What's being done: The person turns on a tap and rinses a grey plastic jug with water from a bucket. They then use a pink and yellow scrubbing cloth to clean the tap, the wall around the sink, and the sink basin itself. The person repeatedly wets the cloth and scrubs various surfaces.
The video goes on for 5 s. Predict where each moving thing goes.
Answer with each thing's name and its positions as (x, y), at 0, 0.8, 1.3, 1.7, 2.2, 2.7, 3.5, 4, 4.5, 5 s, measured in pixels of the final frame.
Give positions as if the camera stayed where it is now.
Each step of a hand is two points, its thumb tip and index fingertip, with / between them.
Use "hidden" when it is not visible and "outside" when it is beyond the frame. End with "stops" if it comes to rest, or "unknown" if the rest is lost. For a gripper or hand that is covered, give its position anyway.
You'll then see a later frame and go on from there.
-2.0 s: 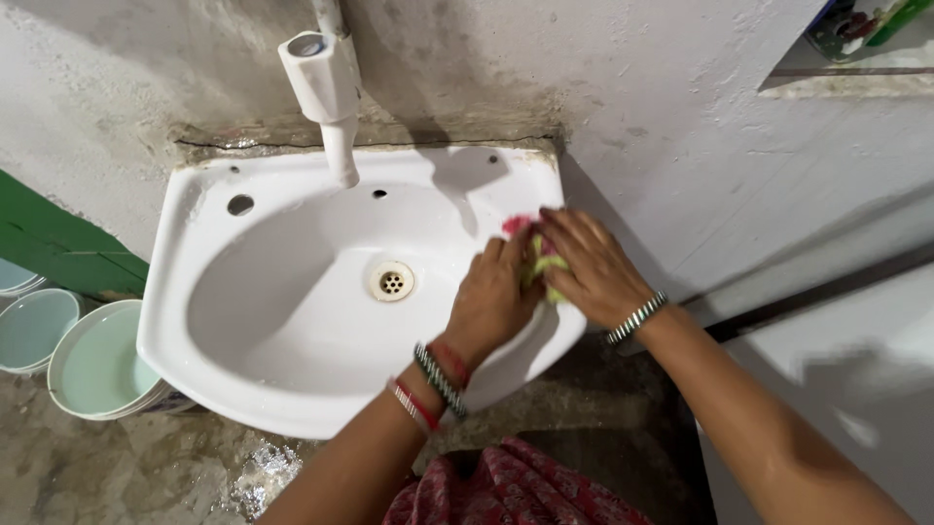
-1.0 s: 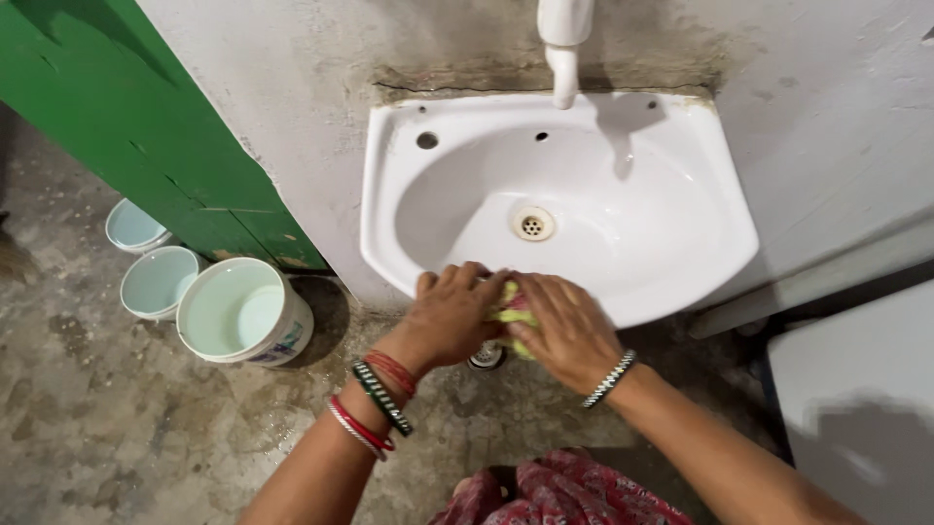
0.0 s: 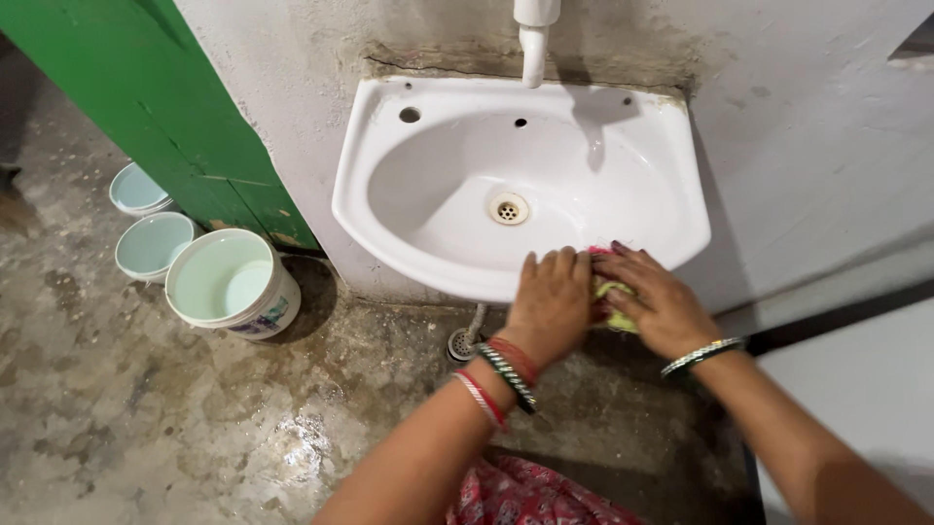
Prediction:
pink and yellow scrubbing cloth: (609, 292) (518, 278) (520, 283) (482, 281) (591, 288) (629, 301) (642, 264) (496, 277) (381, 241) (372, 227)
left hand: (606, 306)/(583, 252) (516, 294)/(503, 269) (517, 293)/(501, 251) (479, 292)/(472, 249) (594, 297)/(578, 253) (617, 301)/(606, 258) (635, 267)/(619, 252) (487, 284)/(487, 248) (374, 240)/(381, 212) (366, 224)/(368, 195)
right hand: (607, 293)/(600, 261) (521, 293)/(526, 257) (528, 312)/(522, 264) (477, 306)/(486, 256) (587, 307)/(590, 264) (629, 298)/(619, 268) (650, 245)/(640, 239) (498, 278)/(510, 253) (401, 255)/(397, 211) (391, 232)/(384, 209)

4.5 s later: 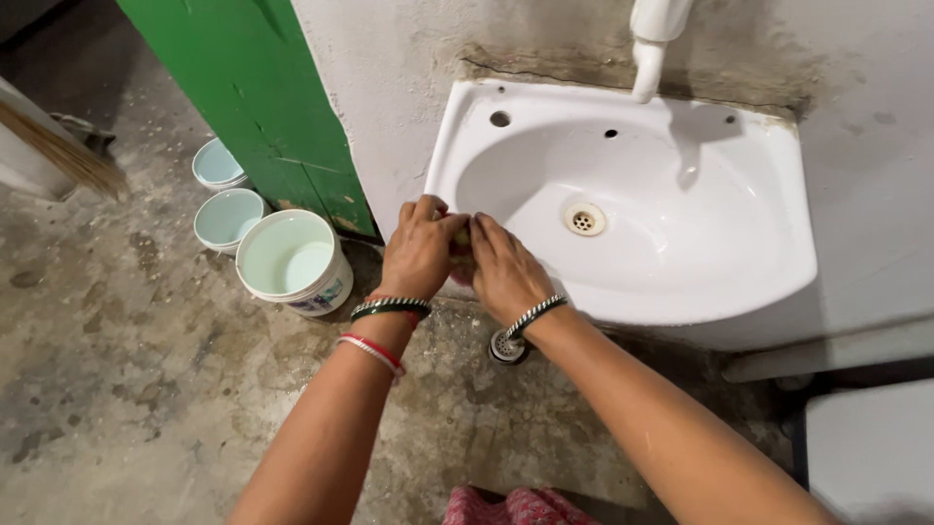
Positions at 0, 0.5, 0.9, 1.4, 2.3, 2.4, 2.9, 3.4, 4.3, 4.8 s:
pink and yellow scrubbing cloth: (461, 248) (453, 233) (471, 249) (485, 259) (462, 240) (472, 250) (532, 267) (574, 294) (610, 319) (643, 322)
left hand: (456, 248)/(466, 220) (448, 229)/(454, 200) (459, 242)/(470, 210) (488, 278)/(474, 217) (459, 244)/(464, 203) (470, 258)/(473, 213) (517, 257)/(521, 238) (559, 296)/(549, 262) (588, 317)/(591, 270) (619, 325)/(619, 274)
right hand: (479, 264)/(479, 219) (472, 239)/(466, 215) (493, 271)/(485, 221) (497, 281)/(492, 234) (480, 258)/(477, 210) (488, 266)/(487, 221) (539, 295)/(547, 242) (582, 320)/(588, 263) (612, 309)/(609, 280) (645, 311)/(637, 283)

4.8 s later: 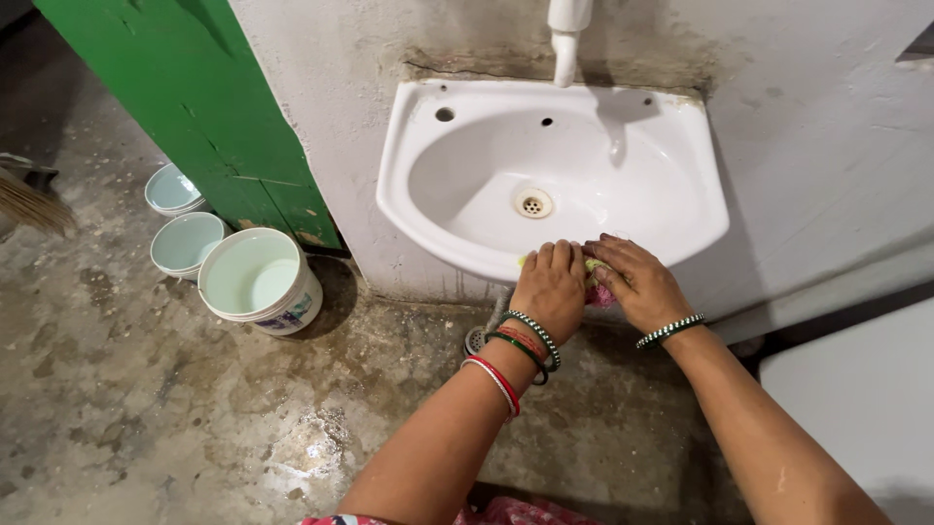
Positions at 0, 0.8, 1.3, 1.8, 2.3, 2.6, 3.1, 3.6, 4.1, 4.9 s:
pink and yellow scrubbing cloth: (595, 279) (570, 282) (564, 280) (581, 281) (577, 278) (504, 273) (501, 278) (426, 237) (401, 222) (430, 231)
left hand: (575, 284)/(571, 240) (548, 284)/(558, 251) (548, 277)/(553, 249) (563, 277)/(567, 258) (560, 277)/(566, 253) (483, 276)/(500, 239) (491, 279)/(490, 237) (422, 243)/(419, 201) (394, 212)/(401, 179) (426, 243)/(422, 197)
right hand: (596, 268)/(587, 246) (578, 277)/(577, 259) (572, 270)/(578, 261) (591, 270)/(595, 255) (581, 265)/(589, 251) (510, 271)/(513, 247) (516, 276)/(509, 252) (436, 231)/(430, 206) (417, 216)/(413, 191) (449, 245)/(439, 203)

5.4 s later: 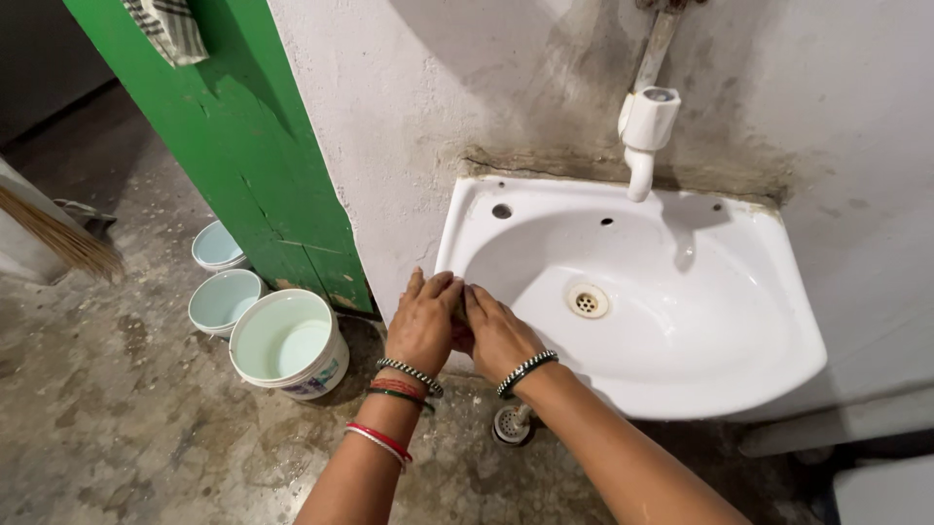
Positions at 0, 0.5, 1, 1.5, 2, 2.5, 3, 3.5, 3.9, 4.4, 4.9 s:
pink and yellow scrubbing cloth: (460, 322) (460, 315) (458, 286) (483, 222) (511, 201) (529, 194) (534, 199) (517, 197) (458, 272) (459, 247) (451, 186)
left hand: (456, 318)/(457, 280) (449, 315)/(458, 274) (435, 293)/(453, 255) (476, 223)/(480, 206) (497, 207)/(498, 204) (514, 196)/(513, 193) (511, 197)/(510, 188) (500, 194)/(498, 190) (461, 273)/(457, 234) (449, 253)/(450, 215) (451, 206)/(451, 186)
right hand: (479, 328)/(470, 285) (463, 321)/(467, 288) (476, 305)/(467, 270) (505, 238)/(490, 213) (530, 210)/(514, 188) (550, 207)/(535, 184) (553, 207)/(535, 189) (540, 208)/(519, 187) (483, 283)/(465, 256) (473, 261)/(461, 223) (442, 184)/(444, 170)

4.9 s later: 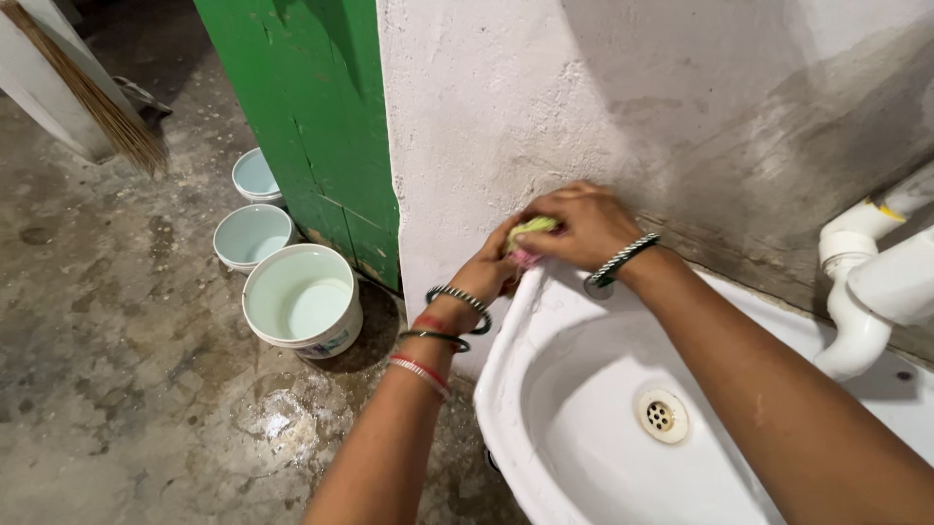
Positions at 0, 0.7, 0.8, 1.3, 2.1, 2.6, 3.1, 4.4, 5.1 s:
pink and yellow scrubbing cloth: (528, 239) (467, 374) (464, 380) (456, 403) outside (510, 519) outside (486, 493) outside
left hand: (520, 259)/(526, 228) (471, 380)/(484, 362) (467, 372)/(479, 349) (452, 400)/(467, 376) (505, 499)/(479, 451) outside/(481, 478) outside (458, 474)/(500, 432) outside/(584, 521)
right hand: (521, 247)/(527, 222) (456, 356)/(474, 341) (453, 364)/(466, 345) (439, 381)/(454, 364) (460, 506)/(466, 481) outside outside (511, 506)/(522, 459) outside

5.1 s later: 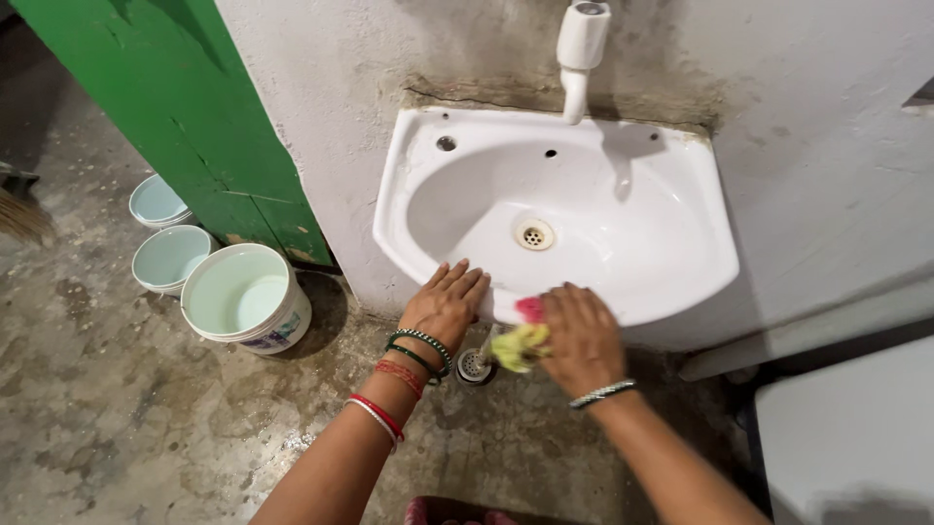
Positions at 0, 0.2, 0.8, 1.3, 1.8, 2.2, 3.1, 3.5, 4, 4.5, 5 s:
pink and yellow scrubbing cloth: (525, 337) (616, 336) (650, 293) (692, 277) (750, 252) (744, 266) (717, 219) (702, 175) (727, 162) stops
left hand: (472, 315)/(484, 274) (487, 320)/(499, 283) (582, 324)/(578, 295) (638, 323)/(623, 283) (691, 320)/(675, 276) (716, 323)/(687, 287) (716, 211)/(683, 199) (725, 218)/(700, 186) (729, 185)/(723, 151) (725, 173)/(717, 160) (717, 186)/(713, 165)
right hand: (536, 356)/(548, 290) (623, 346)/(625, 289) (657, 284)/(673, 254) (703, 267)/(704, 256) (750, 257)/(752, 251) (772, 239)/(733, 240) (739, 229)/(718, 224) (716, 181)/(695, 183) (752, 166)/(727, 152) (741, 176)/(725, 157) (751, 174)/(727, 158)

